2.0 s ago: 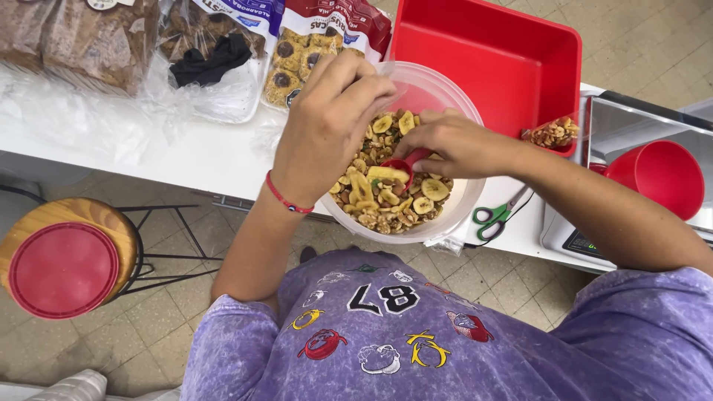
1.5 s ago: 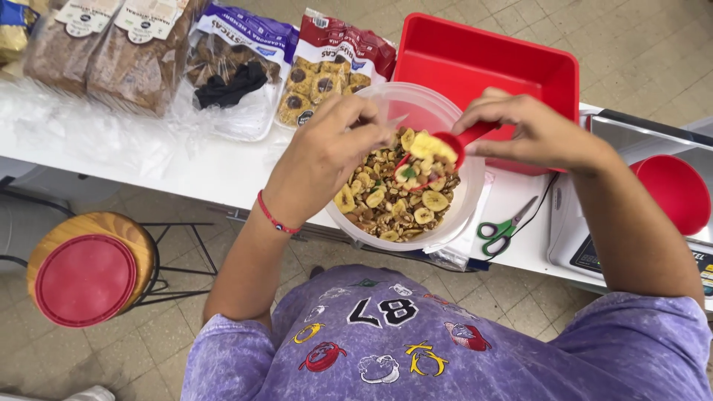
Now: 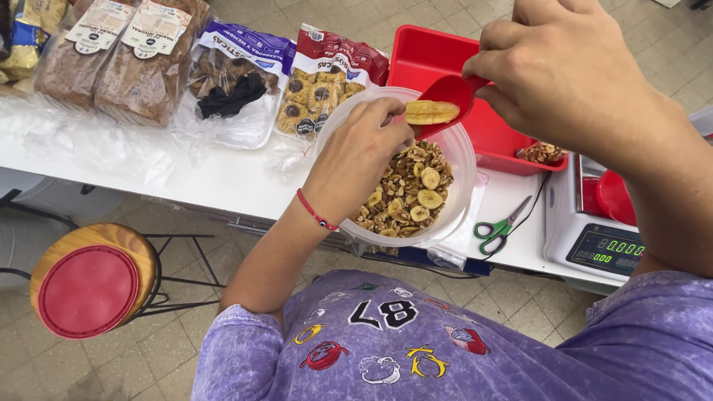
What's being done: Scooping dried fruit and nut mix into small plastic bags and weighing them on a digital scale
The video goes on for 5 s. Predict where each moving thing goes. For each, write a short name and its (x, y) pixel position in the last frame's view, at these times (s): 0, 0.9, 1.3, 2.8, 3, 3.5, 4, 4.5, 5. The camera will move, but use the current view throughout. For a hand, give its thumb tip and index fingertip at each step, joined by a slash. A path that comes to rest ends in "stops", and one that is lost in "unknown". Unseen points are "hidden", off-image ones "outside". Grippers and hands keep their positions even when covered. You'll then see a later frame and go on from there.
red plastic scoop: (443, 104) (449, 114) (405, 131) (416, 177) (435, 155) (450, 80) (464, 84) (456, 103) (442, 112)
small clear bag of nut mix: (399, 139) (376, 143) (372, 140) (385, 144) (378, 148) (393, 146) (406, 152) (408, 151) (414, 140)
left hand: (396, 141)/(406, 134) (373, 110)/(381, 108) (375, 110)/(376, 110) (386, 121)/(386, 109) (380, 128)/(386, 125) (388, 136)/(391, 131) (387, 142)/(396, 144) (397, 144)/(400, 140) (407, 141)/(402, 133)
right hand: (485, 78)/(483, 74) (485, 101)/(484, 80) (432, 125)/(426, 119) (437, 170)/(425, 160) (468, 147)/(452, 135) (495, 69)/(481, 51) (509, 78)/(500, 58) (500, 93)/(489, 75) (482, 94)/(488, 85)

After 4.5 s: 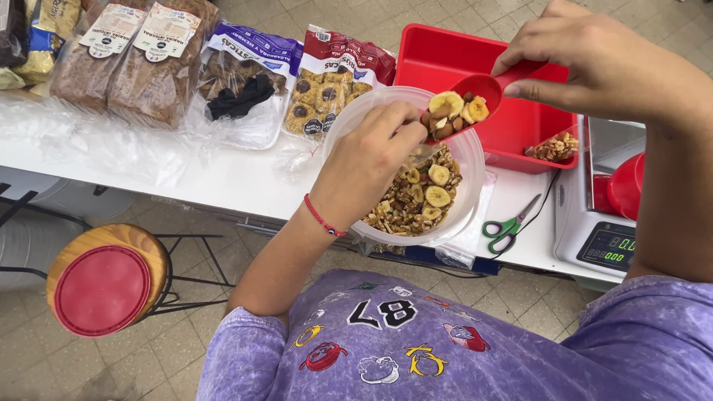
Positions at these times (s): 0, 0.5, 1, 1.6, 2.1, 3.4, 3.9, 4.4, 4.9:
red plastic scoop: (468, 104) (454, 113) (553, 50) (550, 146) (706, 246) outside outside outside (572, 226)
small clear bag of nut mix: (419, 151) (425, 141) (395, 146) (443, 142) (528, 197) (671, 204) stops
left hand: (410, 145)/(413, 141) (420, 142)/(414, 134) (397, 122)/(398, 125) (465, 204)/(464, 172) (561, 276)/(545, 166) (584, 272)/(589, 270) (589, 278)/(594, 276) (582, 278)/(587, 275) (542, 291)/(554, 283)
right hand: (512, 93)/(500, 76) (494, 94)/(500, 85) (515, 100)/(510, 51) (480, 81)/(462, 92) (642, 145)/(583, 145) outside outside outside (580, 248)/(577, 220)

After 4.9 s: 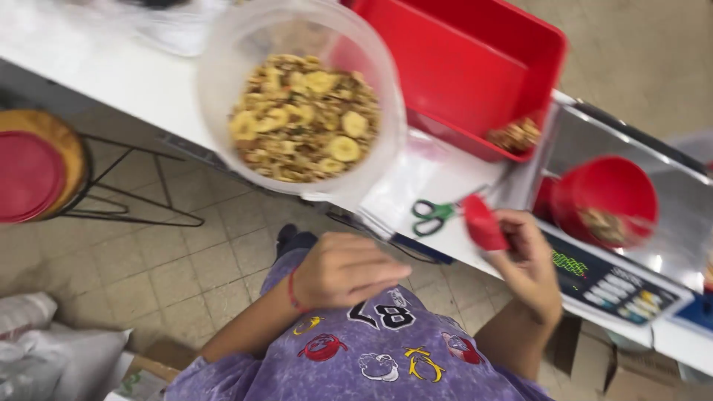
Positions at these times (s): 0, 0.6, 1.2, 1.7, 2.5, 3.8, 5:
red plastic scoop: (482, 223) (299, 86) (303, 119) (285, 115) (443, 183) (705, 282) (700, 299)
small clear bag of nut mix: (610, 226) (610, 226) (610, 226) (610, 226) (610, 226) (605, 236) (633, 261)
left hand: (398, 281)/(413, 275) (181, 70)/(203, 33) (173, 63)/(202, 39) (173, 63)/(205, 40) (277, 85)/(313, 75) (614, 229)/(606, 233) (667, 249)/(664, 260)
right hand: (483, 248)/(490, 217) (331, 70)/(323, 61) (327, 115)/(320, 94) (302, 115)/(302, 104) (469, 213)/(482, 191) outside (705, 333)/outside

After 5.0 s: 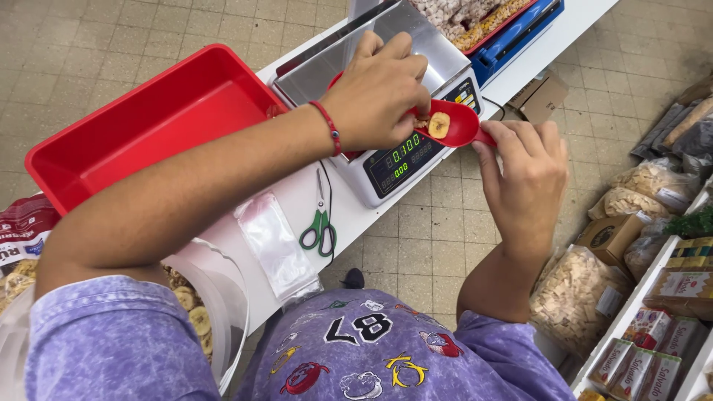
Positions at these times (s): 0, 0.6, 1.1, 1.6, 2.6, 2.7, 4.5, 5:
red plastic scoop: (450, 124) (443, 124) (403, 126) (448, 109) (479, 122) (466, 123) (620, 118) (635, 46)
small clear bag of nut mix: (419, 120) (401, 123) (387, 125) stops
left hand: (411, 113)/(420, 116) (410, 131)/(409, 129) (227, 212)/(238, 200) (150, 370)/(135, 336) (468, 119)/(464, 87) (448, 93)/(441, 72) (369, 321)/(373, 315) (409, 156)/(375, 91)
right hand: (473, 137)/(487, 124) (472, 134)/(479, 123) (439, 134)/(447, 118) (476, 118)/(491, 106) (488, 130)/(502, 119) (489, 132)/(505, 118) (589, 141)/(579, 126) (604, 76)/(588, 70)

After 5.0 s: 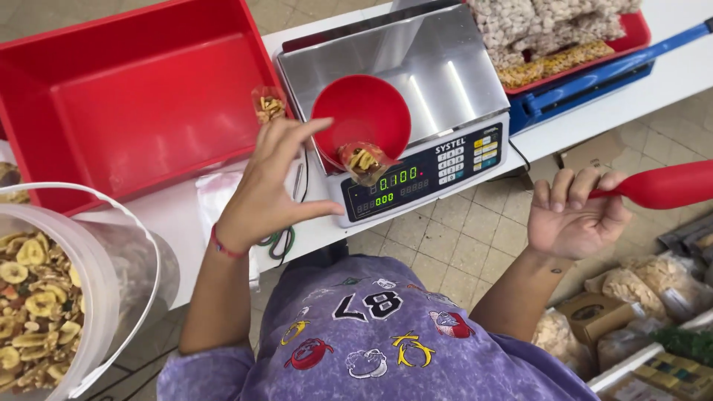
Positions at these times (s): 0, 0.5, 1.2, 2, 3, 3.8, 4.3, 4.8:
red plastic scoop: (666, 186) (626, 149) (510, 148) (365, 244) (203, 224) (203, 226) (210, 232) (209, 254)
small clear bag of nut mix: (363, 162) (370, 126) (200, 87) (243, 116) stops
left hand: (347, 213)/(332, 126) (386, 111)/(387, 109) (179, 74)/(188, 80) (209, 181)/(197, 172) (214, 291)/(219, 293) (228, 286)/(225, 285) (220, 300)/(219, 302) (229, 304)/(225, 302)
right hand: (616, 201)/(600, 189) (570, 172)/(552, 168) (473, 175)/(448, 183) (355, 253)/(343, 261) (226, 232)/(230, 232) (226, 236)/(231, 236) (235, 238)/(241, 237) (234, 254)/(229, 247)

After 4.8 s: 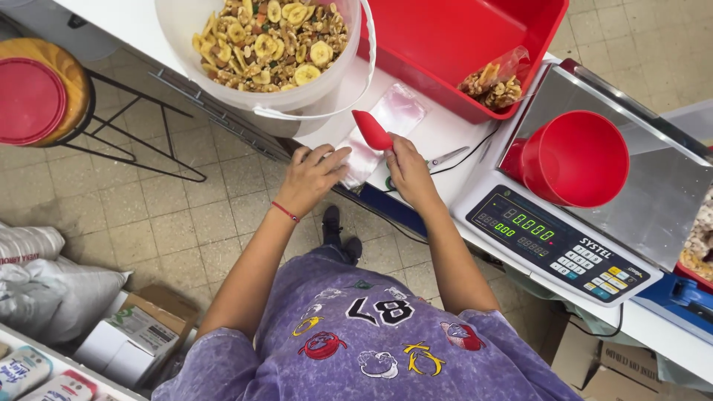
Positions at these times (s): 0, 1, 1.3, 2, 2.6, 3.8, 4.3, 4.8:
red plastic scoop: (372, 130) (366, 153) (372, 164) (322, 173) (437, 246) (283, 172) (179, 186) outside
empty clear plastic bag: (381, 134) (362, 141) (296, 171) (268, 176) (269, 183) (226, 207) (230, 158) (114, 18)
left hand: (344, 175)/(342, 171) (327, 176)/(328, 175) (274, 171)/(275, 171) (237, 129)/(231, 135) (263, 176)/(266, 174) (199, 155)/(198, 159) (159, 147)/(220, 117) outside
right hand: (387, 148)/(384, 141) (347, 169)/(358, 173) (333, 175)/(355, 171) (263, 164)/(286, 187) (379, 184)/(378, 220) (224, 191)/(226, 192) (187, 169)/(168, 153) (315, 10)/outside

